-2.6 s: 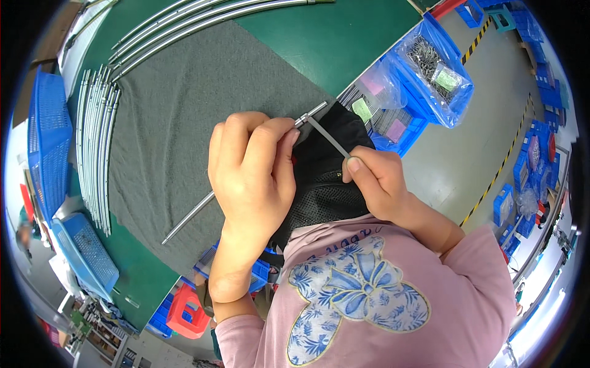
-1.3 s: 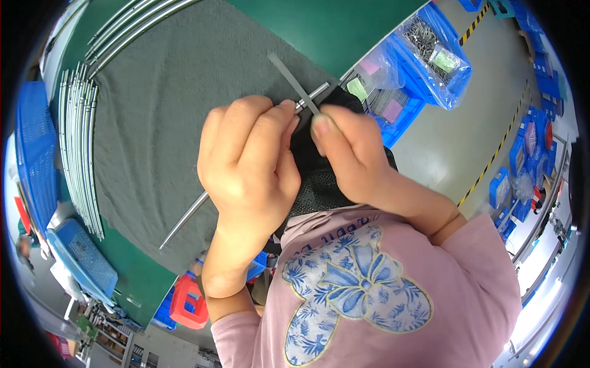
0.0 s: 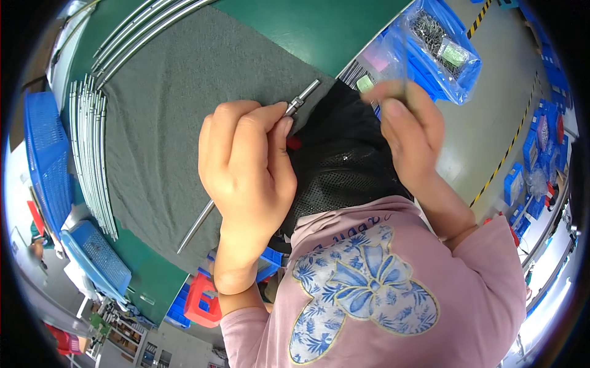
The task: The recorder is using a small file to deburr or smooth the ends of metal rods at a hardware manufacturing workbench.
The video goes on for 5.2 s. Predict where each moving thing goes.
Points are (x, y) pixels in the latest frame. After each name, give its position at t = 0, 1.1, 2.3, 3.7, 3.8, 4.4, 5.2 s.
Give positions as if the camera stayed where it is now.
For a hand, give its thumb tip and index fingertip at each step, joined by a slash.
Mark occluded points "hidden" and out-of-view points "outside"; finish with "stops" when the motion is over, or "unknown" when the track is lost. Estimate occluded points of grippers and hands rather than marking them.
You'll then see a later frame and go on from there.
small flat metal file: (404, 64) (333, 104) (299, 88) (308, 87) (303, 83) (317, 94) (335, 123)
left hand: (280, 123)/(279, 113) (280, 114)/(280, 111) (290, 119)/(288, 111) (294, 127)/(292, 112) (292, 128)/(291, 113) (296, 134)/(292, 115) (296, 135)/(293, 119)
right hand: (383, 102)/(367, 101) (350, 133)/(338, 120) (360, 140)/(315, 100) (347, 141)/(318, 111) (342, 139)/(311, 108) (338, 140)/(310, 106) (345, 147)/(320, 116)

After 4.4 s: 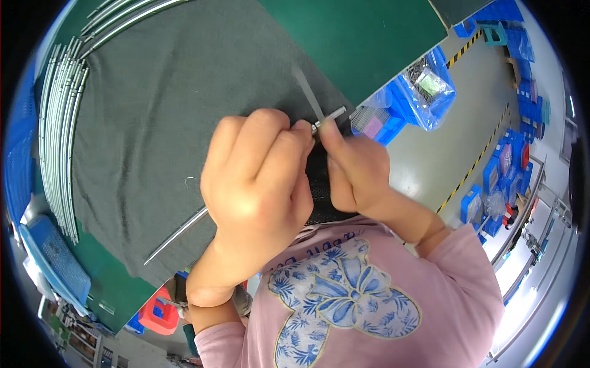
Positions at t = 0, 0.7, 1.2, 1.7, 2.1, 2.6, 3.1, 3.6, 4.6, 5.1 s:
small flat metal file: (318, 110) (330, 142) (317, 126) (308, 115) (314, 135) (379, 109) (382, 96) (397, 82) (329, 116) (308, 116)
left hand: (295, 150)/(301, 130) (294, 150)/(300, 135) (293, 137)/(295, 135) (292, 134)/(293, 135) (285, 135)/(287, 135) (277, 136)/(279, 130) (274, 134)/(276, 129) (277, 132)/(281, 129) (284, 133)/(285, 130) (288, 133)/(293, 128)
right hand: (328, 158)/(313, 123) (333, 165)/(320, 134) (348, 174)/(326, 137) (360, 170)/(329, 131) (322, 164)/(312, 134) (357, 149)/(361, 115) (329, 123)/(335, 125) (349, 111)/(367, 116) (342, 155)/(337, 114) (334, 171)/(320, 132)

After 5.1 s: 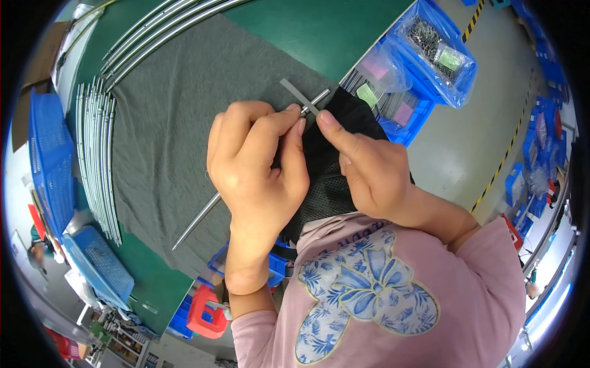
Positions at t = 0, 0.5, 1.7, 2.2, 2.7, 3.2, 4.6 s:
steel rod with collar: (250, 162) (252, 168) (259, 173) (252, 177) (253, 171) (251, 171) (252, 167)
small flat metal file: (311, 107) (324, 107) (342, 79) (336, 85) (332, 117) (336, 124) (320, 115)
left hand: (293, 124)/(293, 118) (301, 116)/(297, 124) (330, 128)/(325, 120) (322, 125)/(323, 118) (303, 128)/(303, 123) (299, 125)/(297, 125) (288, 132)/(287, 126)
right hand: (347, 155)/(322, 119) (373, 153)/(330, 111) (386, 130)/(353, 91) (376, 132)/(344, 94) (348, 146)/(327, 113) (347, 145)/(325, 119) (359, 156)/(333, 117)

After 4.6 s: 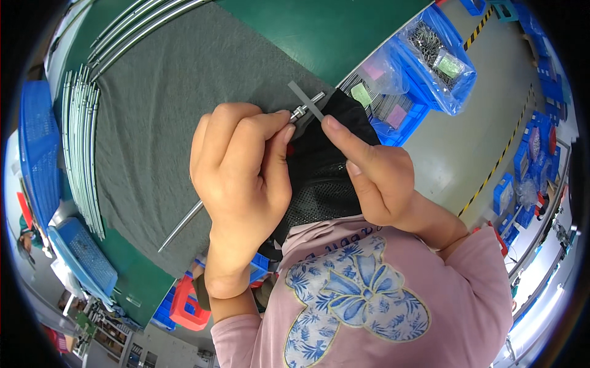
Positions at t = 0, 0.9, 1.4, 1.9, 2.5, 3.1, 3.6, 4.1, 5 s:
small flat metal file: (317, 113) (313, 103) (313, 93) (314, 94) (338, 125) (328, 123) (323, 125) (311, 122) (368, 74)
left hand: (281, 129)/(281, 123) (289, 128)/(291, 118) (289, 131)/(290, 117) (289, 132)/(291, 118) (289, 128)/(291, 118) (289, 126)/(289, 122) (287, 125)/(286, 125) (278, 127)/(278, 128) (275, 130)/(270, 125)
right hand: (355, 160)/(331, 117) (337, 154)/(310, 114) (335, 146)/(307, 107) (329, 141)/(305, 103) (381, 179)/(341, 134) (350, 168)/(327, 132) (339, 165)/(318, 127) (332, 162)/(312, 130) (328, 106)/(331, 110)

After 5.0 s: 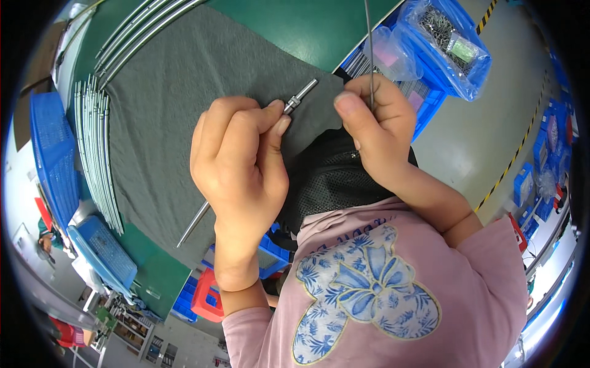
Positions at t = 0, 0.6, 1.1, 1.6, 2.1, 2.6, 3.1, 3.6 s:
steel rod with collar: (246, 156) (259, 155) (250, 144) (108, 319) (187, 208) (196, 207) (248, 167) (235, 169)
small flat metal file: (371, 60) (373, 64) (353, 41) (222, 130) (273, 106) (274, 104) (354, 26) (329, 39)
left hand: (279, 122)/(272, 118) (296, 113)/(295, 111) (319, 95)/(305, 88) (98, 355)/(93, 352) (110, 257)/(112, 256) (119, 249)/(122, 249) (159, 240)/(178, 247) (290, 130)/(285, 120)
right hand: (331, 95)/(335, 99) (346, 87)/(365, 97) (357, 50)/(354, 33) (239, 123)/(230, 122) (280, 164)/(275, 166) (276, 182)/(279, 184) (345, 92)/(345, 104) (327, 92)/(326, 97)

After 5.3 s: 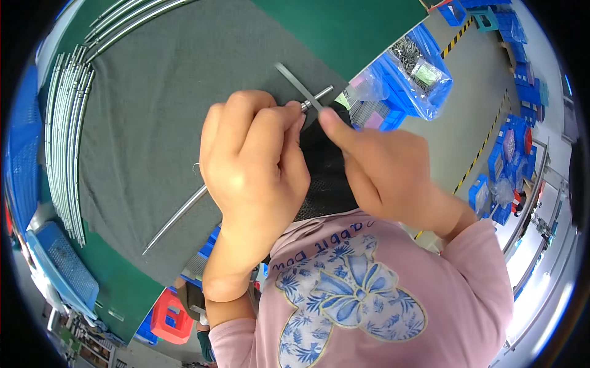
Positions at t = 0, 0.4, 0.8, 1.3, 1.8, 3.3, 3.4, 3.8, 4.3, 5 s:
small flat metal file: (312, 100) (324, 119) (319, 102) (315, 89) (342, 124) (335, 105) (336, 105) (341, 116) (325, 96) (328, 107)
left hand: (290, 119)/(293, 114) (290, 122)/(292, 115) (292, 129)/(294, 114) (291, 132)/(297, 113) (294, 133)/(299, 113) (295, 130)/(299, 115) (297, 130)/(300, 116) (297, 133)/(299, 118) (291, 118)/(295, 116) (292, 130)/(298, 114)
right hand: (363, 157)/(332, 125) (346, 157)/(323, 127) (333, 147)/(317, 120) (332, 136)/(317, 109) (363, 158)/(338, 123) (358, 144)/(343, 115) (357, 145)/(341, 116) (366, 152)/(340, 120) (361, 151)/(332, 115) (351, 154)/(329, 119)

